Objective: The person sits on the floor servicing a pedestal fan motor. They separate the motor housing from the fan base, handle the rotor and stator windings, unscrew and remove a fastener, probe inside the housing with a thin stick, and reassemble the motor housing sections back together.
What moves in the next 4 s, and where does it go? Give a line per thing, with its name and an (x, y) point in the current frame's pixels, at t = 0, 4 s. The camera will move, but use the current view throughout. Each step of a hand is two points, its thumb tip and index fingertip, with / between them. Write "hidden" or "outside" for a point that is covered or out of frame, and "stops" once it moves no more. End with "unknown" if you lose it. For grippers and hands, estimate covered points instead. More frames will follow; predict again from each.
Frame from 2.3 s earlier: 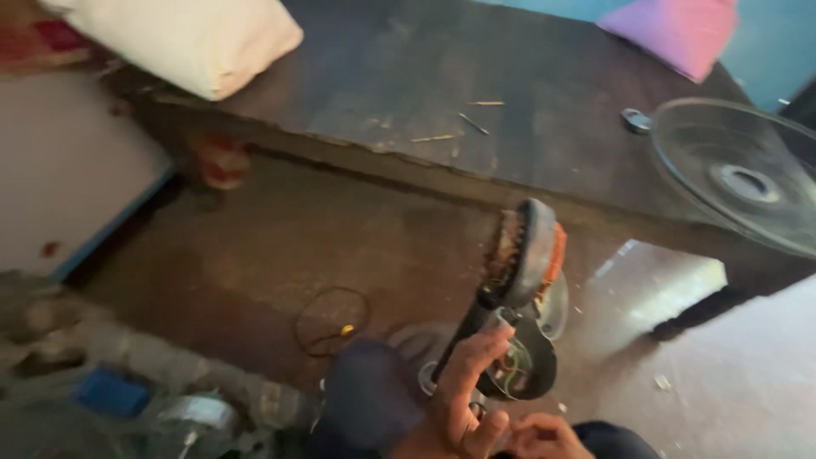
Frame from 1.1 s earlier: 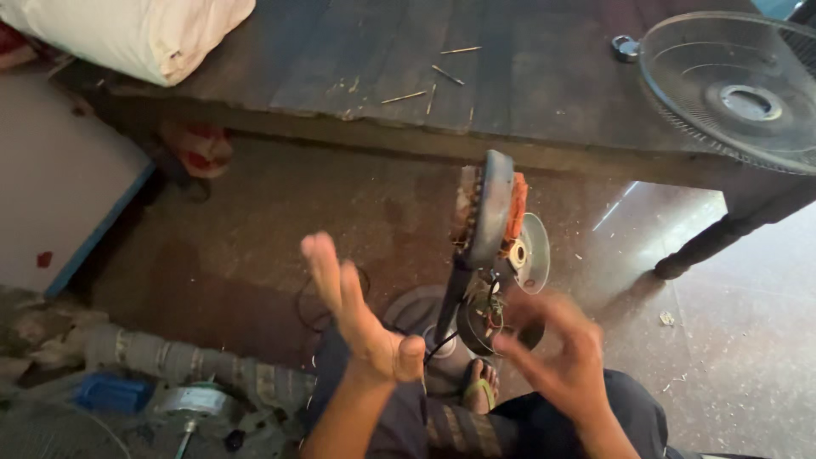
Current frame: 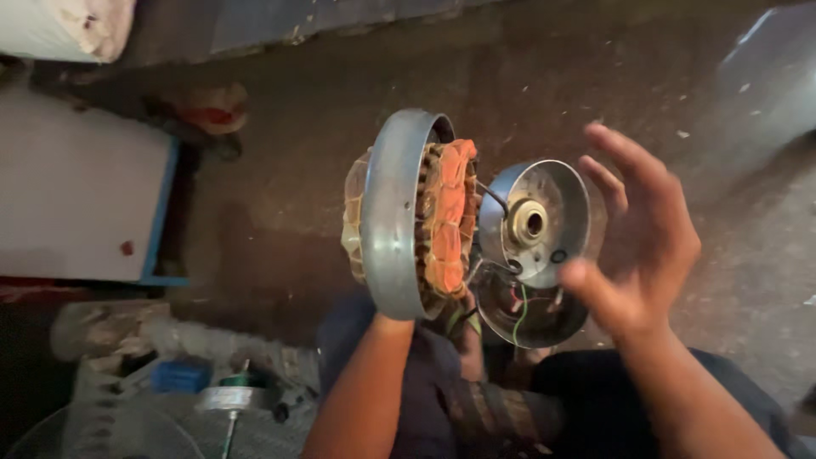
pedestal fan with exposed orange-wound stator: (411, 214) (493, 134)
left hand: (429, 226)/(435, 205) outside
right hand: (571, 279)/(619, 153) (497, 352)/(498, 332)

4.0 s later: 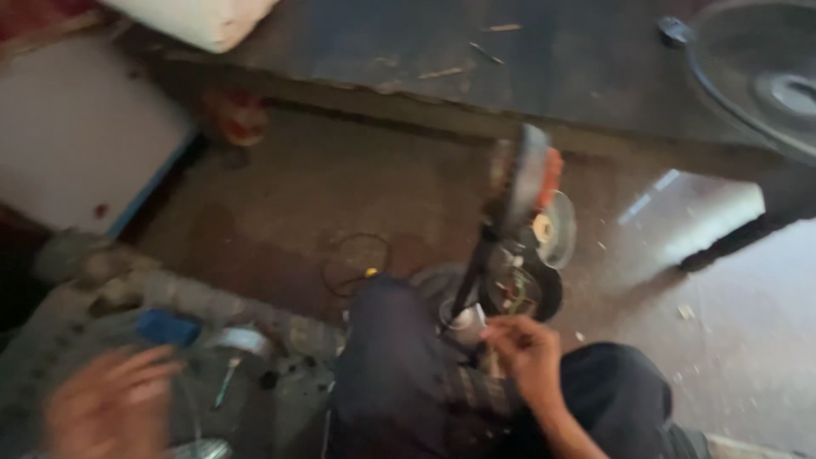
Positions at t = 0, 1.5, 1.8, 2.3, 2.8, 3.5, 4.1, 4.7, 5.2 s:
pedestal fan with exposed orange-wound stator: (524, 179) (470, 166) (494, 171) (499, 178) (515, 172) (506, 176) (504, 171) (516, 169) (517, 162)
silver motor end cover with brass bearing: (553, 229) (553, 229) (553, 229) (553, 229) (553, 229) (520, 252) (520, 264) stops
left hand: (205, 346)/(214, 339) (485, 210)/(490, 210) (488, 207)/(498, 214) (494, 216)/(509, 224) (452, 201)/(458, 228) (466, 232)/(471, 250) (466, 252)/(462, 228) (474, 235)/(471, 245) (473, 249)/(465, 227)
right hand: (495, 332)/(495, 321) (640, 212)/(597, 211) (639, 212)/(597, 213) (623, 218)/(583, 219) (642, 207)/(610, 165) (560, 236)/(534, 224) (538, 263)/(532, 242) (544, 263)/(538, 242) (546, 264)/(539, 243)

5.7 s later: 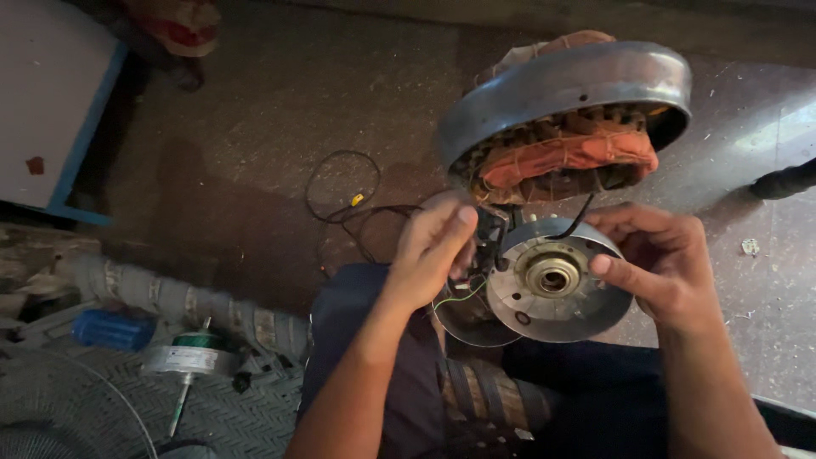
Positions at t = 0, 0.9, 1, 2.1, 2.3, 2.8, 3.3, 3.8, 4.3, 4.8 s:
left hand: (475, 214)/(477, 226) (472, 229)/(484, 238) (468, 227)/(483, 218) (493, 242)/(482, 248) (489, 238)/(477, 238) (483, 218)/(478, 230) (483, 240)/(478, 222) (478, 244)/(465, 244) (429, 226)/(478, 238) (439, 227)/(473, 250)
right hand: (596, 263)/(586, 224) (594, 264)/(582, 223) (593, 265)/(581, 223) (615, 269)/(609, 235) (611, 268)/(607, 238) (605, 267)/(599, 234) (598, 265)/(589, 222) (593, 268)/(584, 226) stops

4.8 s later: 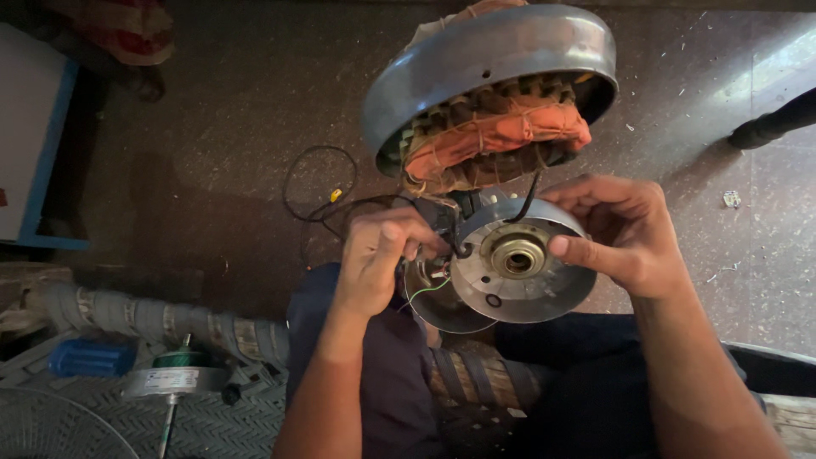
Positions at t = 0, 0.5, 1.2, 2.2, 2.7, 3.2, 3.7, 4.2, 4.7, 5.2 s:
pedestal fan with exposed orange-wound stator: (490, 99) (490, 99) (490, 99) (482, 102) (484, 99) (481, 103) (478, 104) (483, 101) (478, 103) (471, 107)
silver motor end cover with brass bearing: (522, 260) (523, 258) (522, 259) (518, 257) (518, 258) (515, 259) (513, 258) (512, 255) (505, 249) (505, 249)
left hand: (396, 221)/(439, 239) (442, 220)/(424, 198) (439, 207)/(444, 225) (440, 208)/(444, 220) (448, 223)/(448, 219) (437, 225)/(431, 228) (427, 225)/(427, 212) (434, 228)/(426, 211) (425, 229)/(420, 212) (419, 222)/(431, 194)
right hand: (556, 246)/(546, 204) (559, 242)/(547, 200) (557, 244)/(546, 202) (552, 245)/(542, 205) (553, 247)/(543, 204) (547, 250)/(538, 208) (548, 248)/(538, 207) (547, 246)/(534, 205) (579, 183)/(566, 173) (578, 179)/(577, 177)

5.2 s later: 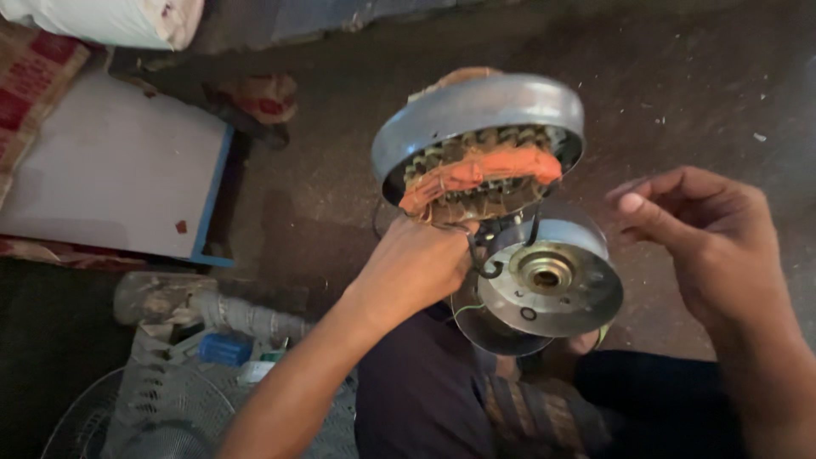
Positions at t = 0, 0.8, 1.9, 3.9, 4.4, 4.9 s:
pedestal fan with exposed orange-wound stator: (478, 147) (470, 141) (505, 124) stops
green rotor with shaft and silver cover: (259, 370) (259, 370) (259, 370) (259, 370) (280, 365) (249, 408)
left hand: (463, 247)/(476, 221) (466, 250)/(466, 234) (469, 240)/(461, 223) (304, 394)/(289, 385) (316, 373)/(243, 363) (267, 436)/(229, 382)
right hand: (631, 203)/(631, 201) (602, 245)/(632, 170) (632, 247)/(695, 178) unknown

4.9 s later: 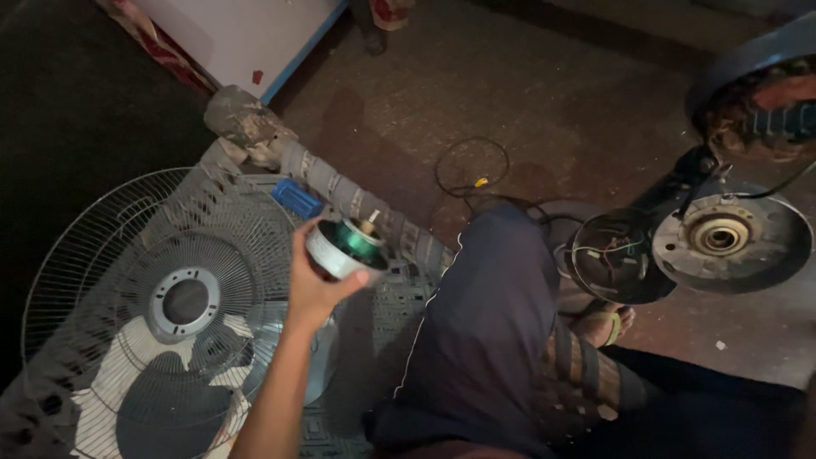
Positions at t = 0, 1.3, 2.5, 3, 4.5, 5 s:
pedestal fan with exposed orange-wound stator: (759, 92) (759, 92) (759, 92) (759, 92) (768, 104) (786, 99)
green rotor with shaft and silver cover: (347, 249) (629, 334) outside (814, 13) (815, 27) outside
left hand: (363, 277)/(326, 221) (594, 409)/(671, 262) (605, 28)/outside (750, 54)/outside (714, 42)/(765, 16) (739, 29)/(781, 21)

